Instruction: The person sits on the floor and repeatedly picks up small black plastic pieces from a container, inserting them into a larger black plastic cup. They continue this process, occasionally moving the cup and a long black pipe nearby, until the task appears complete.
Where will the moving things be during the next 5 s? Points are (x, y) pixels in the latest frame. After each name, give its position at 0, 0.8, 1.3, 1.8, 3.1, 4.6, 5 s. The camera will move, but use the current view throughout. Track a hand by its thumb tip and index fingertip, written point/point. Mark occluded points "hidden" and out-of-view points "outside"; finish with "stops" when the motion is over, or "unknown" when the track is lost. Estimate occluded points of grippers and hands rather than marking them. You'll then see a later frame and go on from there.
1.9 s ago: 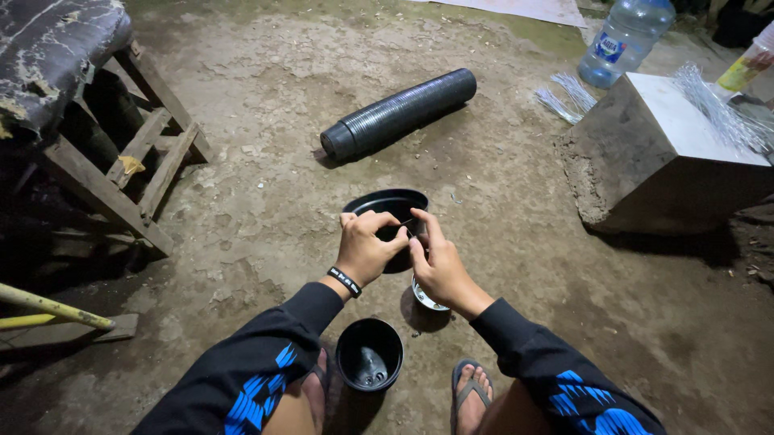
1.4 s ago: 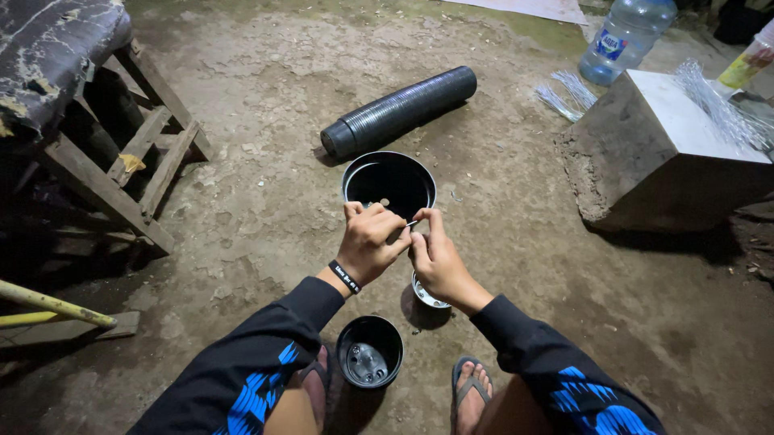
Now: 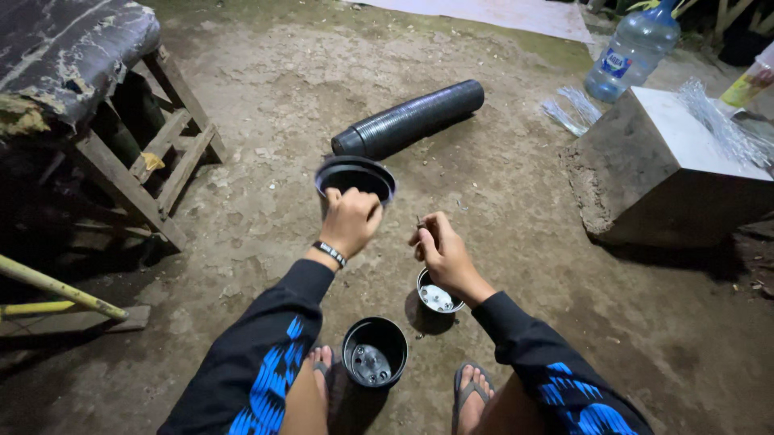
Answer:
black plastic flower pot: (354, 188) (404, 243) (409, 244) (401, 228) (399, 249) (392, 220) (391, 218)
small thin metal tool: (418, 221) hidden hidden (424, 250) (419, 245) (416, 241) (416, 239)
left hand: (384, 209)/(378, 213) (354, 239)/(370, 224) (380, 253)/(389, 242) (419, 255)/(414, 251) (409, 252)/(404, 247) (411, 241)/(404, 239) (411, 240)/(405, 239)
right hand: (418, 232)/(419, 226) (439, 257)/(440, 251) (462, 243)/(460, 224) (426, 251)/(429, 246) (422, 248)/(426, 239) (421, 252)/(420, 219) (418, 252)/(418, 219)

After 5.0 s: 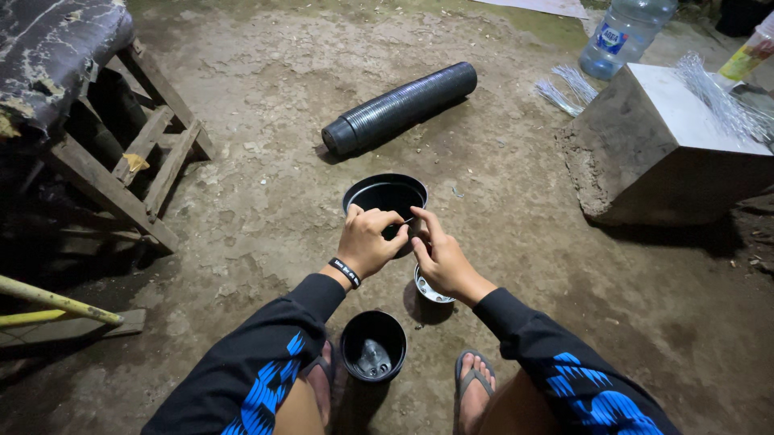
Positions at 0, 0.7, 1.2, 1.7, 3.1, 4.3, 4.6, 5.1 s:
black plastic flower pot: (386, 207) (391, 189) (396, 184) (398, 182) (417, 243) (414, 209) (413, 208) (416, 196)
small thin metal tool: (411, 227) (415, 230) (419, 224) (421, 222) hidden (433, 239) (432, 238) hidden
left hand: (407, 229)/(400, 228) (412, 233)/(404, 234) (417, 228)/(410, 231) (419, 229)/(411, 234) (389, 262)/(391, 241) (419, 245)/(417, 240) stops
right hand: (414, 241)/(413, 207) (417, 238)/(419, 218) (419, 232)/(422, 216) (419, 229)/(423, 217) (442, 257)/(448, 243) (438, 240)/(437, 236) stops

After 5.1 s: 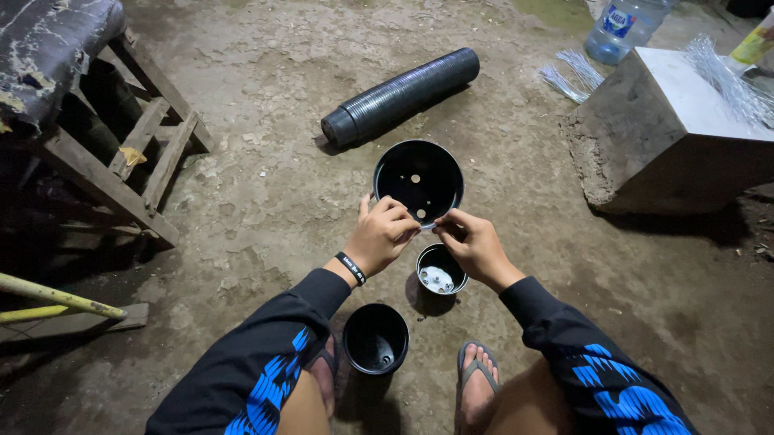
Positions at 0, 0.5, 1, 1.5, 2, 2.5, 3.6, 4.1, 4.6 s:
left hand: (415, 234)/(415, 231) (416, 234)/(415, 231) (416, 234)/(416, 231) (416, 225)/(415, 222) (415, 220)/(411, 217) (415, 220)/(411, 219) (416, 218)/(412, 216) (416, 218)/(413, 217) (420, 215)/(419, 213)
right hand: (438, 231)/(438, 226) (438, 230)/(439, 226) (440, 229)/(440, 221) (438, 226)/(438, 206) (427, 230)/(428, 199) (426, 229)/(427, 200) (428, 227)/(428, 200) (427, 227)/(428, 206) (427, 216)/(431, 206)

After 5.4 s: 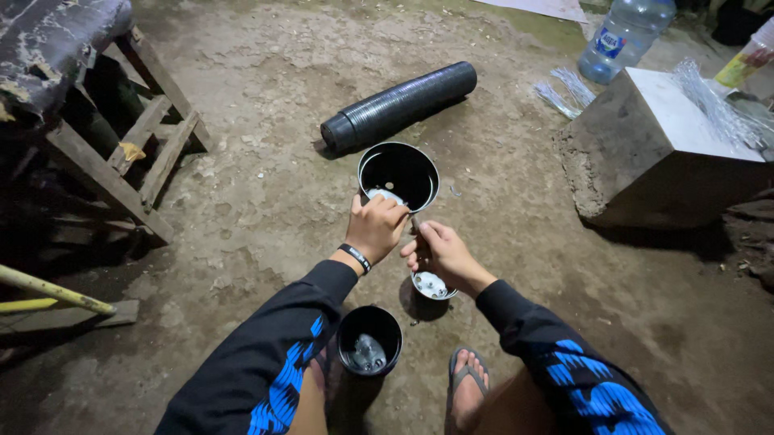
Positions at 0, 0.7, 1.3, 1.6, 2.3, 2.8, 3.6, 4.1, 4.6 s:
black plastic flower pot: (398, 179) (424, 268) (443, 250) (432, 261) (439, 266) stops
black plastic flower pot: (369, 340) (369, 340) (369, 340) (369, 340) (363, 332) (362, 334) (361, 341) (382, 253) (394, 234)
left hand: (407, 214)/(405, 214) (391, 276)/(390, 250) (359, 374)/(359, 374) (360, 373)/(357, 375) (365, 373)/(363, 375) (373, 369)/(372, 369) (372, 368)/(369, 368) (381, 240)/(381, 239) (388, 213)/(386, 214)
right hand: (422, 224)/(416, 231) (437, 273)/(441, 267) (439, 265)/(444, 257) (433, 265)/(440, 258) (422, 262)/(431, 256) (420, 265)/(426, 258) (424, 264)/(431, 256) (399, 238)/(400, 237) (426, 215)/(420, 195)

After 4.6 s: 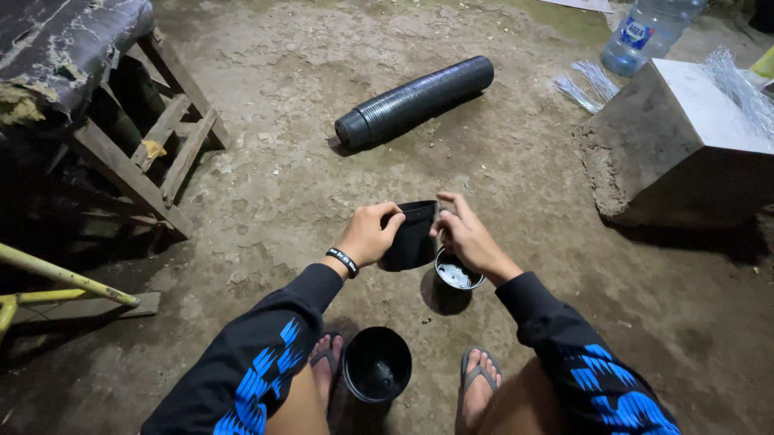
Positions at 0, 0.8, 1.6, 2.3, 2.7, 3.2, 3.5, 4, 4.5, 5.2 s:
black plastic flower pot: (409, 236) (408, 230) (405, 222) (402, 189) (396, 184) (401, 225) (406, 235) (421, 236) (387, 212) (395, 219)
left hand: (403, 216)/(401, 216) (409, 216)/(404, 214) (412, 217)/(407, 216) (419, 220)/(414, 221) (417, 219)/(414, 217) (407, 225)/(403, 223) (409, 226)/(410, 225) (379, 233)/(384, 226) (407, 234)/(404, 231) (412, 228)/(407, 225)
right hand: (442, 218)/(435, 198) (418, 230)/(420, 200) (420, 231)/(421, 204) (420, 220)/(424, 212) (423, 219)/(435, 201) (431, 233)/(426, 214) (426, 238)/(428, 231) (458, 239)/(459, 233) (440, 238)/(436, 213) (426, 235)/(422, 210)

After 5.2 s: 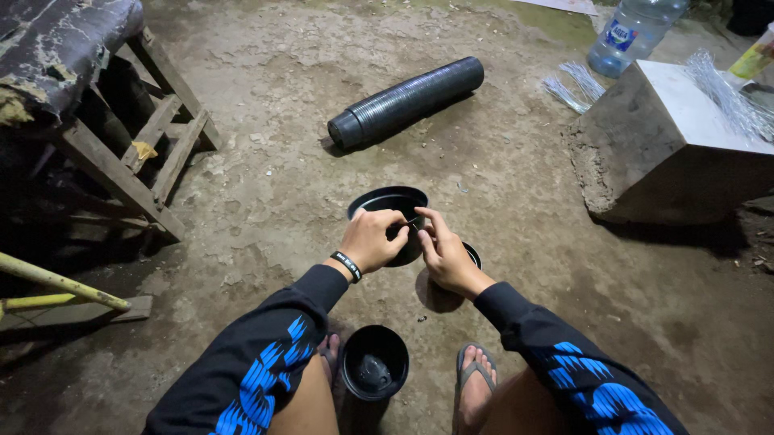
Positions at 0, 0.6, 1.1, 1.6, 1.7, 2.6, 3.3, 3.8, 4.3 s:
black plastic flower pot: (389, 220) (391, 224) (387, 218) (391, 197) (392, 197) (362, 184) (414, 222) (395, 193) (398, 191)
left hand: (408, 229)/(402, 226) (408, 230)/(401, 228) (409, 227)/(402, 227) (414, 225)/(405, 228) (415, 225)/(406, 227) (395, 209)/(387, 212) (379, 233)/(378, 219) (389, 220)/(397, 213) (400, 222)/(403, 216)
right hand: (421, 236)/(416, 210) (420, 235)/(415, 210) (418, 234)/(415, 209) (419, 228)/(419, 216) (417, 226)/(417, 215) (428, 230)/(429, 213) (443, 237)/(448, 227) (440, 228)/(439, 202) (421, 222)/(424, 213)

